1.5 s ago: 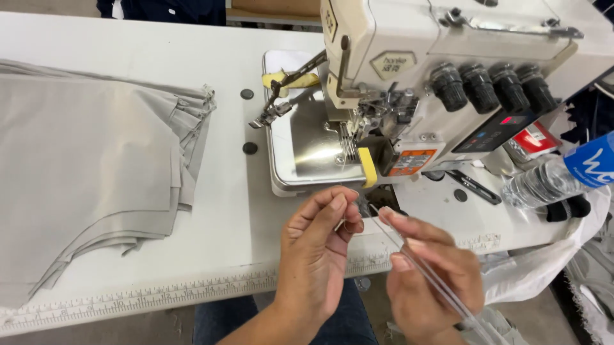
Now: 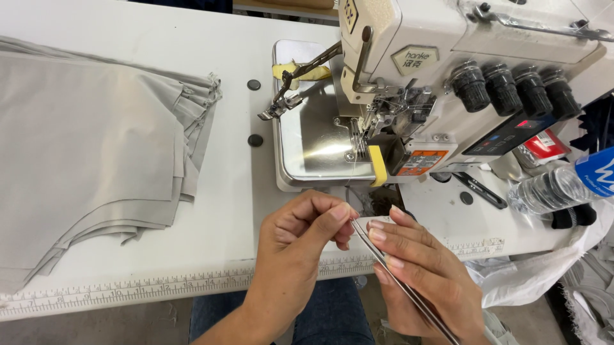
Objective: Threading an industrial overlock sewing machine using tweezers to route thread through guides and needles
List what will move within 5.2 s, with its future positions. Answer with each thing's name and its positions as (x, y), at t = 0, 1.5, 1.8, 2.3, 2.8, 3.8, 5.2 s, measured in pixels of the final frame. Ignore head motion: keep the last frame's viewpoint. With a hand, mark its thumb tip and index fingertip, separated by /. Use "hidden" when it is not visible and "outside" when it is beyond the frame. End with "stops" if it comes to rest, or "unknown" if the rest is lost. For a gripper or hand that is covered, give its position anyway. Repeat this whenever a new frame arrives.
long metal tweezers: (410, 287) (411, 173) (412, 174) (410, 172) (407, 171) (394, 159) (388, 177)
thin white sewing thread: (355, 215) (363, 143) (362, 141) (361, 140) (360, 140) (358, 135) (356, 132)
left hand: (343, 209)/(352, 217) (268, 207)/(264, 191) (271, 205)/(266, 191) (272, 204)/(269, 191) (272, 206)/(269, 193) (274, 207)/(271, 193) (265, 205)/(263, 191)
right hand: (380, 268)/(390, 265) (380, 142)/(389, 145) (383, 141)/(391, 142) (381, 139)/(389, 141) (379, 139)/(386, 140) (374, 130)/(382, 134) (376, 158)/(381, 148)

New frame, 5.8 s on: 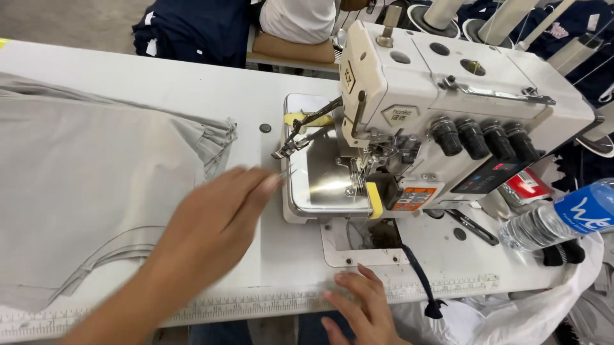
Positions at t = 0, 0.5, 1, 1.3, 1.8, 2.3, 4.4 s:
long metal tweezers: (269, 181) (300, 156) (316, 167) (313, 167) (152, 158) hidden (490, 241)
thin white sewing thread: (356, 179) (356, 179) (358, 178) (357, 178) (294, 164) hidden (350, 165)
left hand: (271, 179)/(270, 209) (328, 151)/(321, 163) (336, 160)/(331, 168) (330, 162)/(324, 171) (174, 167)/(190, 177) (376, 313)/(380, 312) (339, 156)/(339, 162)
right hand: (323, 316)/(327, 295) (325, 311)/(322, 298) (325, 311)/(321, 299) (324, 312)/(321, 299) (323, 309)/(322, 296) (349, 297)/(349, 309) outside

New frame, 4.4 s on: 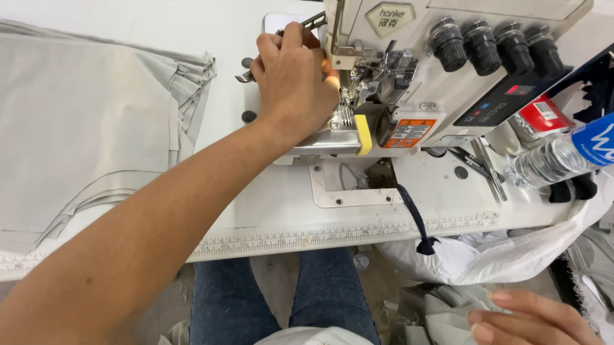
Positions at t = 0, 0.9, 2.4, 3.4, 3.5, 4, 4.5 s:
metal presser foot arm: (278, 40) (278, 40) (265, 37) hidden hidden hidden hidden
thin white sewing thread: (341, 94) (345, 104) hidden hidden hidden (255, 106) (251, 90)
left hand: (325, 81)/(325, 88) (346, 107)/(332, 102) (239, 60)/(230, 41) (241, 98)/(249, 96) (241, 95)/(250, 88) (248, 104)/(251, 101) (240, 88)/(248, 93)
right hand: outside/(478, 319) (447, 280)/(438, 270) (386, 210)/(357, 195) (252, 66)/(256, 76) (251, 71)/(255, 78) (250, 74)/(256, 78) (260, 81)/(268, 89)

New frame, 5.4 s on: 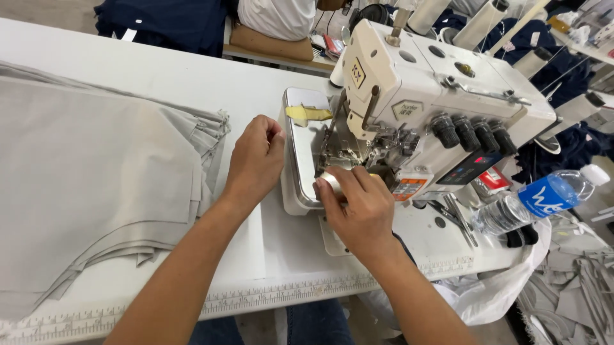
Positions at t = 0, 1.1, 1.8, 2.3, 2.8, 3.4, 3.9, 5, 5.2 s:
metal presser foot arm: (329, 146) (337, 137) (337, 139) (337, 146) (337, 137) (341, 137) (348, 141) (351, 144) (352, 151)
thin white sewing thread: (293, 140) (328, 126) (333, 129) (328, 136) (329, 138) (329, 139) (331, 138) (328, 130) (328, 130)
left hand: (279, 135)/(280, 139) (323, 133)/(339, 135) (326, 139)/(337, 140) (319, 138)/(339, 150) (317, 140)/(331, 150) (318, 148)/(324, 154) (320, 142)/(319, 150) (340, 49)/(340, 54) (339, 63)/(337, 68)
right hand: (320, 178)/(324, 174) (345, 174)/(349, 175) (342, 174)/(340, 169) (367, 176)/(347, 153) (338, 169)/(340, 170) (342, 168)/(342, 174) (353, 172)/(352, 175) (354, 174)/(352, 178) (357, 175)/(357, 181)

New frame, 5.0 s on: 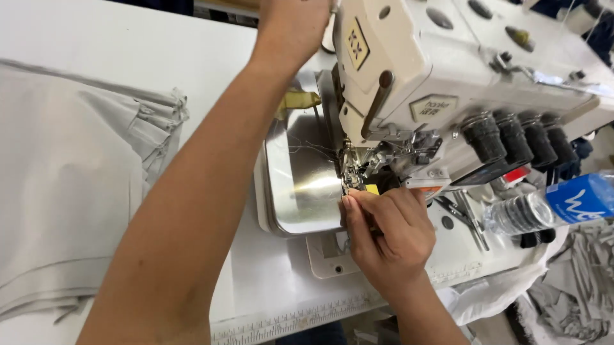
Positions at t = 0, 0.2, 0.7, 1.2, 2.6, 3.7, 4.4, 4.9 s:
metal presser foot arm: (346, 155) (346, 163) (340, 168) (348, 167) stops
thin white sewing thread: (312, 148) (312, 148) hidden hidden (350, 180) (348, 173) (349, 180) (343, 177)
left hand: (331, 10)/(331, 19) (329, 33)/(326, 40) (313, 106)/(308, 107) (314, 167)/(311, 167) (325, 151)/(317, 163) (322, 138)/(319, 139) (329, 159)/(322, 163) (327, 144)/(322, 140)
right hand: (350, 201)/(347, 203) (354, 200)/(354, 206) (354, 202)/(359, 199) (422, 251)/(418, 249) (396, 258)/(390, 251) stops

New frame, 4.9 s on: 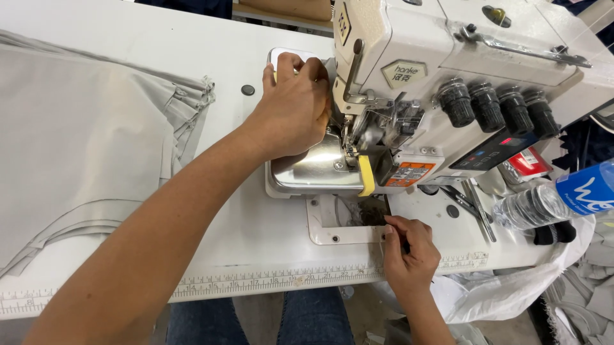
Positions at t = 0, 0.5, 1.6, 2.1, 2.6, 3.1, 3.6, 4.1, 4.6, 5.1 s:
thin white sewing thread: (333, 127) (322, 106) (325, 103) (329, 107) (337, 119) (338, 119) (331, 112) (322, 112) (338, 122) (327, 112)
left hand: (329, 109)/(326, 107) (294, 90)/(296, 81) (290, 90)/(297, 81) (295, 84)/(304, 82) (322, 118)/(319, 127) (321, 114)/(321, 122) (306, 103)/(304, 104) (282, 88)/(296, 84) (324, 124)/(320, 135) (292, 103)/(300, 106)

